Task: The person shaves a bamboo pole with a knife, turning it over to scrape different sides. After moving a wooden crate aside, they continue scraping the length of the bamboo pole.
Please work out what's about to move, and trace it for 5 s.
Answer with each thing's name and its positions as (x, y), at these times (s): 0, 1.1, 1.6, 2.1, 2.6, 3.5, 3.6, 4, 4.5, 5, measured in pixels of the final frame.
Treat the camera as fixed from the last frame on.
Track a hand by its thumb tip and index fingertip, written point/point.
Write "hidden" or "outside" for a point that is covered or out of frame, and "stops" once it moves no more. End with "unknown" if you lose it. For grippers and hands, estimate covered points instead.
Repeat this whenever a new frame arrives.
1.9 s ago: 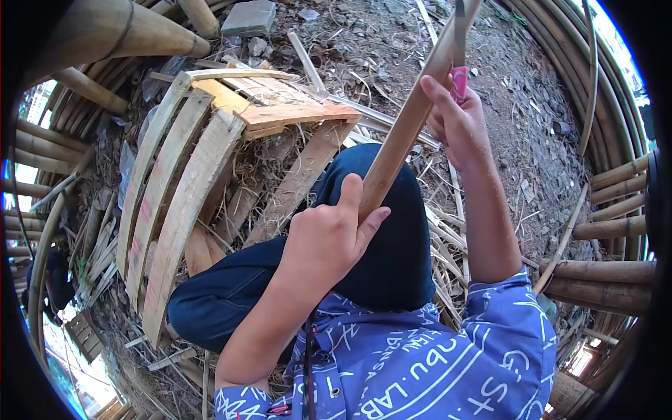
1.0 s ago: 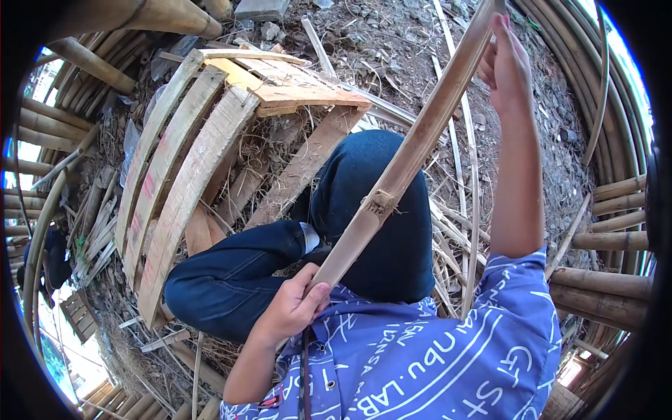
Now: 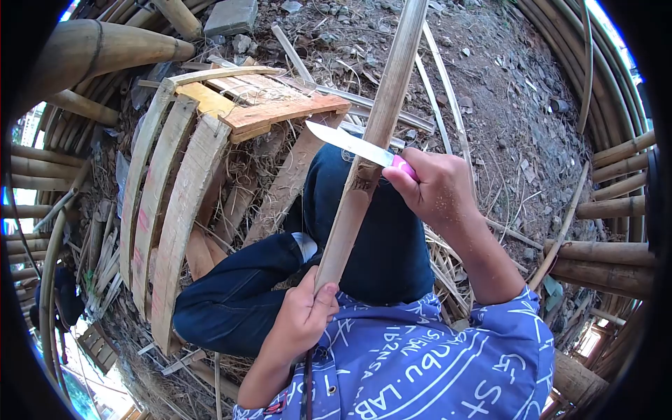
long split bamboo pole: (378, 136) (367, 150) (367, 152) (367, 154) (383, 146) (374, 152) (372, 151) (367, 148) (357, 157) (358, 161)
knife with pink handle: (373, 153) (416, 57) (383, 115) (380, 99) (361, 156) (435, 26) (429, 25) (412, 51) (385, 90) (396, 85)
left hand: (333, 280)/(334, 286) (328, 285)/(332, 290) (324, 283)/(331, 291) (326, 282)/(329, 292) (328, 280)/(326, 280) (330, 282)/(324, 283) (328, 285)/(323, 288) (323, 290)/(323, 298) (316, 293)/(324, 306) (316, 294)/(324, 305)
right hand: (379, 169)/(411, 171) (418, 81)/(438, 99) (399, 132)/(419, 158) (387, 119)/(419, 126) (369, 176)/(411, 180) (435, 38)/(459, 62) (429, 40)/(455, 63) (455, 18)/(467, 52) (394, 106)/(402, 128) (410, 99)/(428, 127)

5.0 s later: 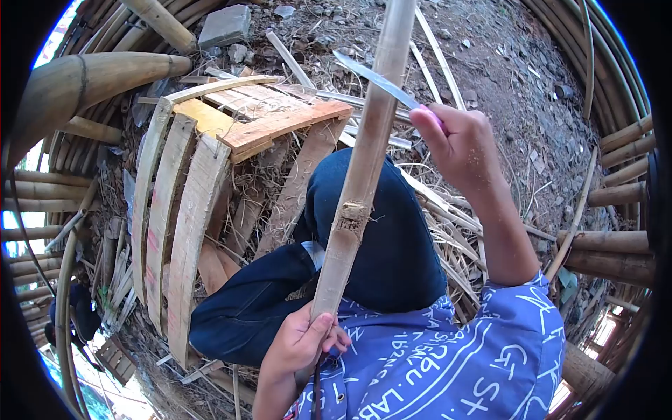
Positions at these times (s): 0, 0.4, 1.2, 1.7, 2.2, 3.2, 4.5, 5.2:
long split bamboo pole: (363, 173) (361, 174) (371, 156) (364, 150) (363, 146) (359, 166) (352, 158) (351, 160)
knife with pink handle: (397, 92) (404, 76) (355, 179) (349, 174) (348, 166) (362, 145) (364, 92) hidden
left hand: (327, 311)/(336, 320) (327, 311)/(333, 322) (335, 300)/(335, 306) (337, 301)/(343, 300) (342, 295)/(347, 301) (343, 294)/(347, 305) (334, 299)/(339, 305) (321, 303)/(328, 312)
right hand: (412, 109)/(433, 134) (415, 93)/(422, 113) (364, 200)/(403, 198) (360, 190)/(401, 183) (360, 184)/(402, 170) (372, 164)/(413, 148) (375, 110)/(409, 110) (426, 54)/(449, 95)

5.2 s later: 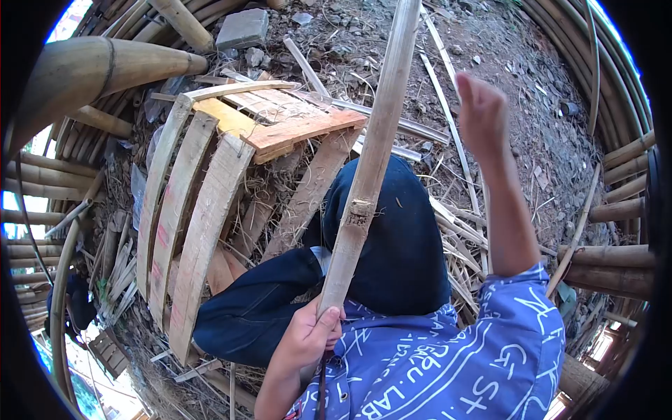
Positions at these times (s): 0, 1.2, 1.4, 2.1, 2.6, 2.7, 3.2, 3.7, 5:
long split bamboo pole: (371, 168) (357, 170) (351, 164) (365, 168) (375, 164) (377, 165) (377, 167) (395, 161) (366, 159)
knife with pink handle: hidden (404, 54) (403, 49) (412, 66) (429, 41) (448, 26) (426, 45) (463, 39) (435, 95)
left hand: (335, 303)/(341, 313) (320, 313)/(320, 324) (320, 310)/(321, 319) (311, 320)/(315, 332) (314, 323)/(311, 326) (317, 324)/(311, 327) (311, 328)/(303, 333) (308, 331)/(305, 322) (321, 271)/(322, 285)
right hand: (447, 73)/(464, 112) (414, 71)/(437, 92) (412, 59)/(436, 73) (428, 83)/(444, 115) (442, 53)/(460, 78) (456, 40)/(471, 70) (438, 65)/(452, 92) (450, 51)/(453, 41) (417, 116)/(419, 125)

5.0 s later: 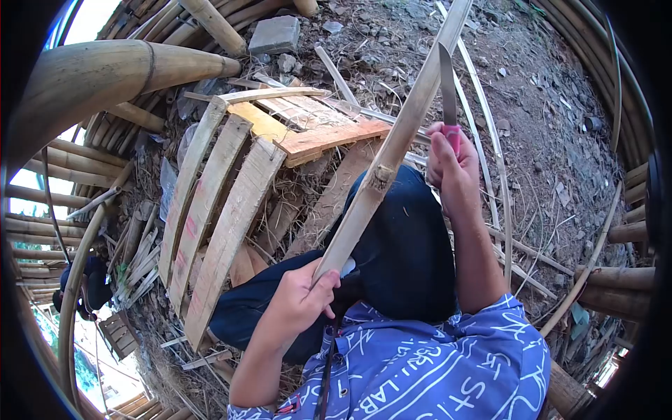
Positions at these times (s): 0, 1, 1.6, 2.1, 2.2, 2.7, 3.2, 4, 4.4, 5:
long split bamboo pole: (385, 168) (396, 173) (401, 170) (419, 179) (422, 180) (421, 186) (428, 180) (421, 181) (425, 174) (422, 174)
knife with pink handle: (449, 110) (495, 11) (510, 114) (390, 218) (391, 217) (402, 222) (413, 203) (439, 112) (426, 141) (402, 189)
left hand: (337, 268)/(337, 282) (296, 327)/(291, 317) (328, 321)/(324, 324) (360, 313)/(350, 308) (363, 312)/(351, 308) (372, 307)/(361, 309) (383, 290)/(372, 295) (385, 294)/(376, 297) (381, 295)/(373, 297) (378, 293)/(368, 299)
right hand: (432, 130)/(434, 138) (473, 21)/(461, 19) (521, 130)/(495, 159) (399, 235)/(427, 236) (400, 232)/(426, 232) (407, 237)/(437, 239) (418, 217)/(445, 220) (444, 128)/(464, 137) (488, 79)/(493, 106) (409, 200)/(435, 204)

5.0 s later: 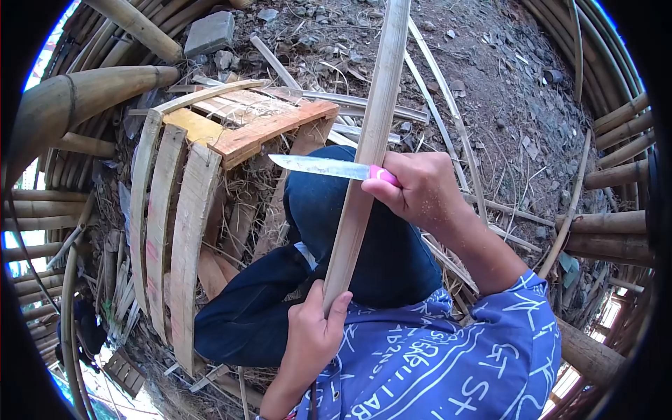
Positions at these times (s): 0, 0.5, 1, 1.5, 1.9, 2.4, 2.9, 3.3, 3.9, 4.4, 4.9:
long split bamboo pole: (372, 149) (373, 164) (375, 158) (369, 169) (366, 166) (367, 160) (361, 158) (359, 156) (367, 166) (366, 164) (361, 143)
knife with pink handle: (349, 170) (380, 129) (353, 173) (374, 74) (372, 65) (415, 15) (380, 91) (410, 19) (368, 148) (377, 123) (379, 113)
left hand: (346, 288)/(337, 295) (345, 291)/(338, 295) (349, 289)/(338, 297) (349, 293)/(335, 305) (351, 295)/(342, 304) (339, 295)/(335, 301) (342, 296)/(338, 298) (341, 303)/(338, 306) (340, 296)/(335, 294) (347, 293)/(343, 291) (344, 277)/(337, 271)
right hand: (357, 182)/(390, 181) (389, 146)/(414, 161) (362, 192)/(403, 190) (384, 92)/(410, 101) (386, 80)/(417, 90) (420, 26)/(441, 57) (390, 104)/(414, 115) (415, 35)/(435, 61) (384, 153)/(407, 168) (387, 141)/(404, 162) (387, 143)/(411, 155)

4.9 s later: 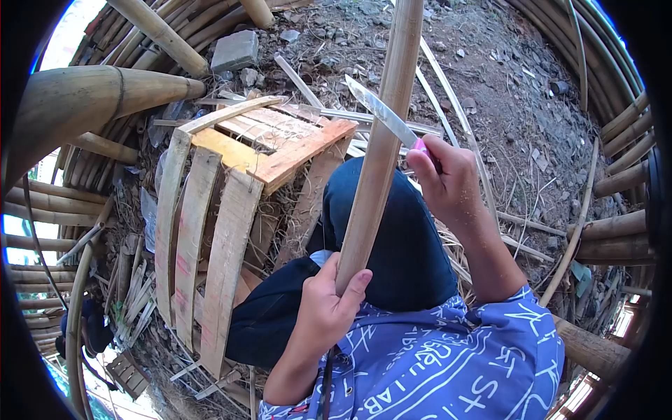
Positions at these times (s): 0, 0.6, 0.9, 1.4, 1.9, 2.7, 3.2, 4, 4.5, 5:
long split bamboo pole: (382, 152) (359, 141) (372, 142) (380, 138) (380, 135) (388, 159) (382, 155) (387, 157) (389, 168) (386, 162)
knife with pink handle: (397, 126) (356, 124) (366, 132) (374, 107) (388, 63) (395, 89) (406, 63) (433, 42) (386, 103) (401, 94)
left hand: (367, 268)/(360, 265) (356, 267)/(348, 261) (360, 262)/(351, 259) (366, 256)/(354, 256) (359, 280)/(348, 285) (331, 321)/(317, 327) (341, 320)/(324, 330) (325, 322)/(315, 325) (330, 319)/(313, 322) (335, 309)/(320, 316)
right hand: (404, 149)/(424, 161) (367, 134)/(383, 145) (377, 142)/(402, 150) (384, 116)/(413, 127) (399, 75)/(418, 89) (407, 102)/(430, 118) (417, 68)/(435, 84) (433, 51)/(452, 61) (393, 112)/(411, 126) (405, 106)/(423, 125)

